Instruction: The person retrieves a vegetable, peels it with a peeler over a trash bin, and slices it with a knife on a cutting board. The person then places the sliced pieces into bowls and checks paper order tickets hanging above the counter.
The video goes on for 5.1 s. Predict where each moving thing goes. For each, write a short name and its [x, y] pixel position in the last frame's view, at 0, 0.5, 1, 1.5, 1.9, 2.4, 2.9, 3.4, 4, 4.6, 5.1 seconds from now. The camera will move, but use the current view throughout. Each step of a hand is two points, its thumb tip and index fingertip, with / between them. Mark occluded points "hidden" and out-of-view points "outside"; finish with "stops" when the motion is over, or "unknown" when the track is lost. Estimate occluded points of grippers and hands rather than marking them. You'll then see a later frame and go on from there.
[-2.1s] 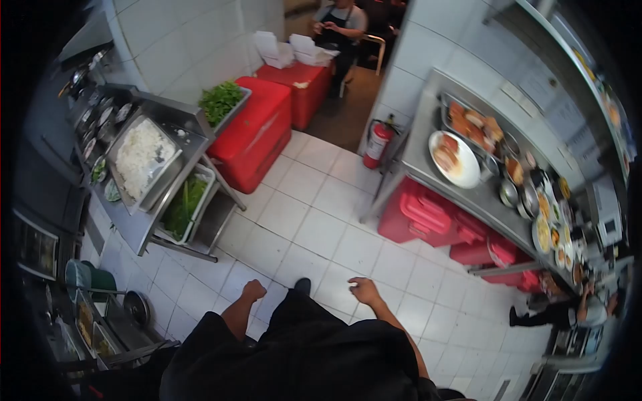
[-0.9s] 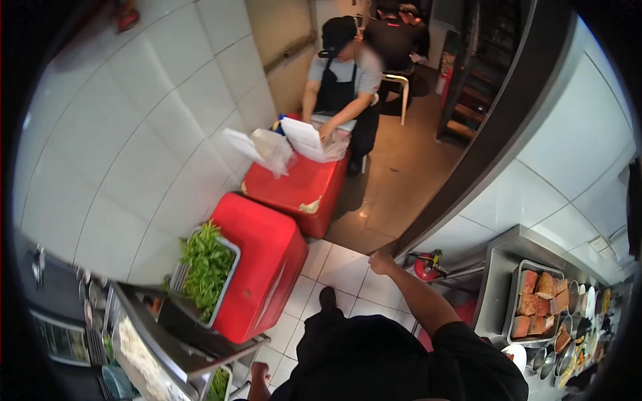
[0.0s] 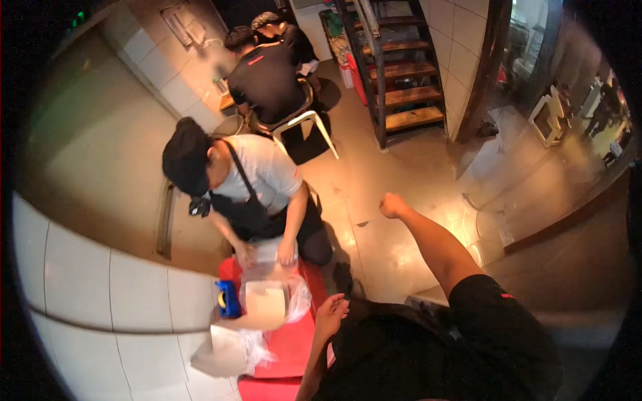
translucent plastic container lid: hidden hidden hidden hidden hidden [348, 20] [367, 29] [371, 26] [371, 25] [359, 20] hidden
left hand: [345, 302]/[343, 295] [353, 136]/[353, 133] [351, 76]/[350, 76] [322, 46]/[322, 48] [319, 27]/[321, 29] [337, 26]/[339, 29] [363, 31]/[363, 34] [367, 24]/[368, 27] [367, 23]/[368, 25] [353, 22]/[356, 23] [324, 34]/[325, 36]
right hand: [384, 211]/[383, 212] [442, 255]/[443, 260] [428, 112]/[429, 116] outside outside outside/[380, 3] [353, 14]/[360, 18] [351, 17]/[357, 21] [351, 16]/[355, 20] [357, 5]/[362, 9] outside

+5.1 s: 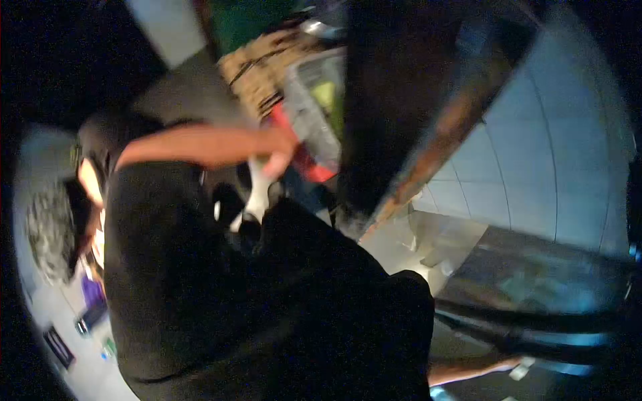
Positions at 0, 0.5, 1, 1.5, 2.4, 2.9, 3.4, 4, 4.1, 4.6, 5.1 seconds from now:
green ridged gourd: hidden [445, 335] [437, 362] [441, 380] outside outside outside [461, 398] [464, 397] [476, 386] [481, 385]
left hand: [270, 176]/[269, 170] [437, 334]/[451, 327] [430, 363]/[439, 358] [450, 376]/[443, 383] outside outside outside [465, 396]/[462, 398] [468, 395]/[465, 396] [478, 386]/[476, 386] [480, 386]/[482, 384]
right hand: [538, 307]/[536, 290] [516, 343]/[520, 333] outside outside/[425, 399] outside outside outside outside outside [463, 394]/[462, 393] [468, 396]/[467, 396]

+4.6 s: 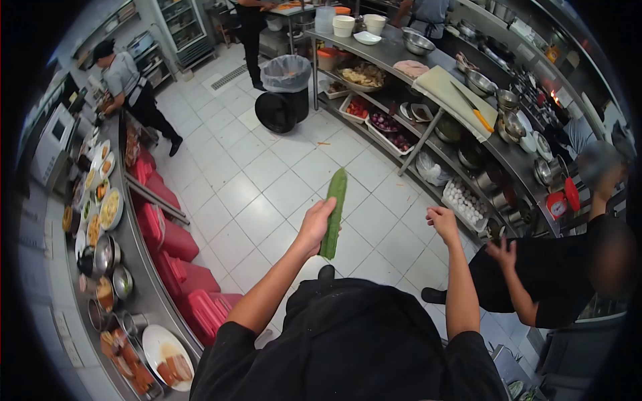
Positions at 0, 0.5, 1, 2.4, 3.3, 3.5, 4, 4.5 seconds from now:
green ridged gourd: [333, 214] [406, 98] [423, 76] [415, 66] [289, 57] [274, 52] [261, 38] [258, 27]
yellow-handled kitchen knife: [472, 107] [472, 107] [466, 100] [460, 86] stops
left hand: [332, 198]/[340, 208] [410, 101]/[404, 93] [427, 81]/[425, 74] [418, 63]/[416, 65] [280, 54]/[289, 55] [266, 49]/[275, 50] [254, 35]/[261, 37] [256, 22]/[261, 26]
right hand: [429, 210]/[427, 209] [470, 126]/[474, 125] [478, 116]/[480, 109] [461, 98]/[465, 94] [309, 22]/[309, 21] [307, 13]/[309, 12] outside outside

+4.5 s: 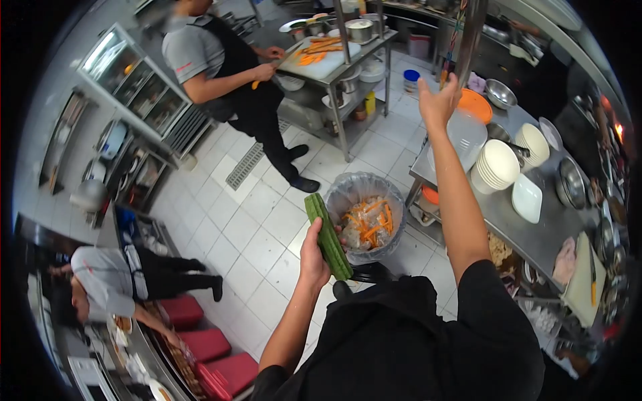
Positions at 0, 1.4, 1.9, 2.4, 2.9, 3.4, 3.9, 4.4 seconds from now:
green ridged gourd: [328, 238] [390, 220] [372, 216] [300, 205] [343, 208] [335, 203] [350, 207] [328, 224]
black-handled peeler on a colorful chain: hidden [399, 211] [400, 223] [368, 202] [362, 205] [383, 190] [463, 189] [349, 213]
left hand: [316, 219]/[331, 223] [389, 198]/[408, 206] [367, 192]/[390, 203] [283, 190]/[307, 190] [330, 193]/[349, 190] [322, 188]/[341, 188] [339, 190]/[357, 198] [327, 217]/[344, 214]
right hand: [425, 79]/[450, 73] [397, 206]/[388, 206] [407, 218]/[398, 219] [372, 178]/[355, 183] [369, 187]/[359, 183] [385, 174]/[377, 170] [453, 189]/[448, 179] [340, 227]/[331, 224]

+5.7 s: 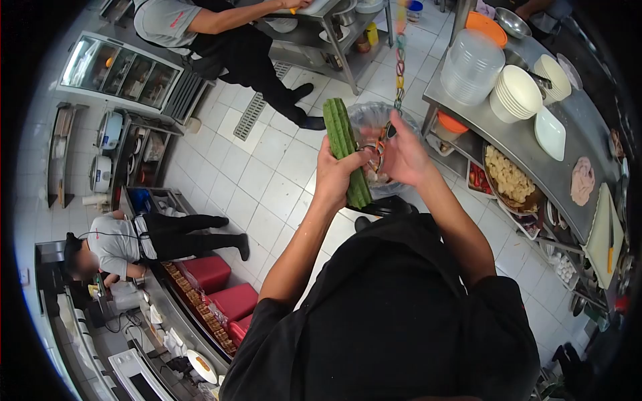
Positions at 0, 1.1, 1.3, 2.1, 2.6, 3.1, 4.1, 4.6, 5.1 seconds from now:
green ridged gourd: [347, 153] [348, 140] [355, 156] [356, 131] [356, 151] [343, 116] [349, 147] [359, 133] [353, 148]
black-handled peeler on a colorful chain: [382, 143] [358, 136] [362, 98] [367, 123] [365, 85] [386, 73] [387, 75] [374, 130] [377, 71]
left hand: [368, 153]/[354, 136] [334, 130]/[352, 129] [339, 140]/[360, 143] [344, 121]/[360, 115] [340, 143]/[360, 143] [350, 124]/[332, 109] [338, 132]/[357, 138] [344, 123]/[361, 124] [339, 138]/[359, 140]
right hand: [391, 115]/[367, 132] [355, 108]/[358, 118] [357, 79]/[361, 83] [367, 97]/[360, 99] [358, 65]/[362, 71] [381, 61]/[384, 67] [379, 63]/[382, 68] [376, 103]/[374, 111] [369, 61]/[375, 65]

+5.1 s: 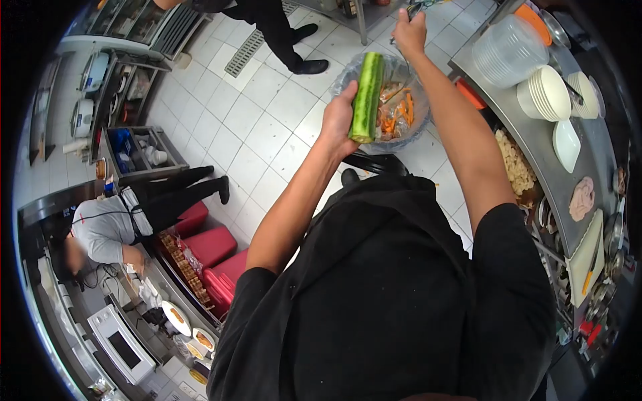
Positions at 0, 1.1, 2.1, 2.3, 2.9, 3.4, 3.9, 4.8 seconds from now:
green ridged gourd: [367, 97] [358, 92] [308, 92] [325, 90] [383, 80] [369, 97] [385, 76] [361, 96]
black-handled peeler on a colorful chain: [407, 22] [403, 19] [392, 63] [389, 71] [403, 64] [396, 19] [419, 67] [396, 34]
left hand: [353, 83]/[376, 90] [344, 76]/[366, 84] [296, 84]/[317, 83] [308, 78]/[333, 82] [364, 68]/[387, 68] [355, 86]/[372, 84] [370, 66]/[388, 64] [351, 82]/[368, 87]
right hand: [401, 10]/[406, 16] [387, 10]/[395, 17] [376, 60]/[386, 70] [389, 41]/[382, 52] [407, 32]/[403, 44] [392, 1]/[394, 15] [424, 33]/[420, 49] [387, 18]/[386, 30]

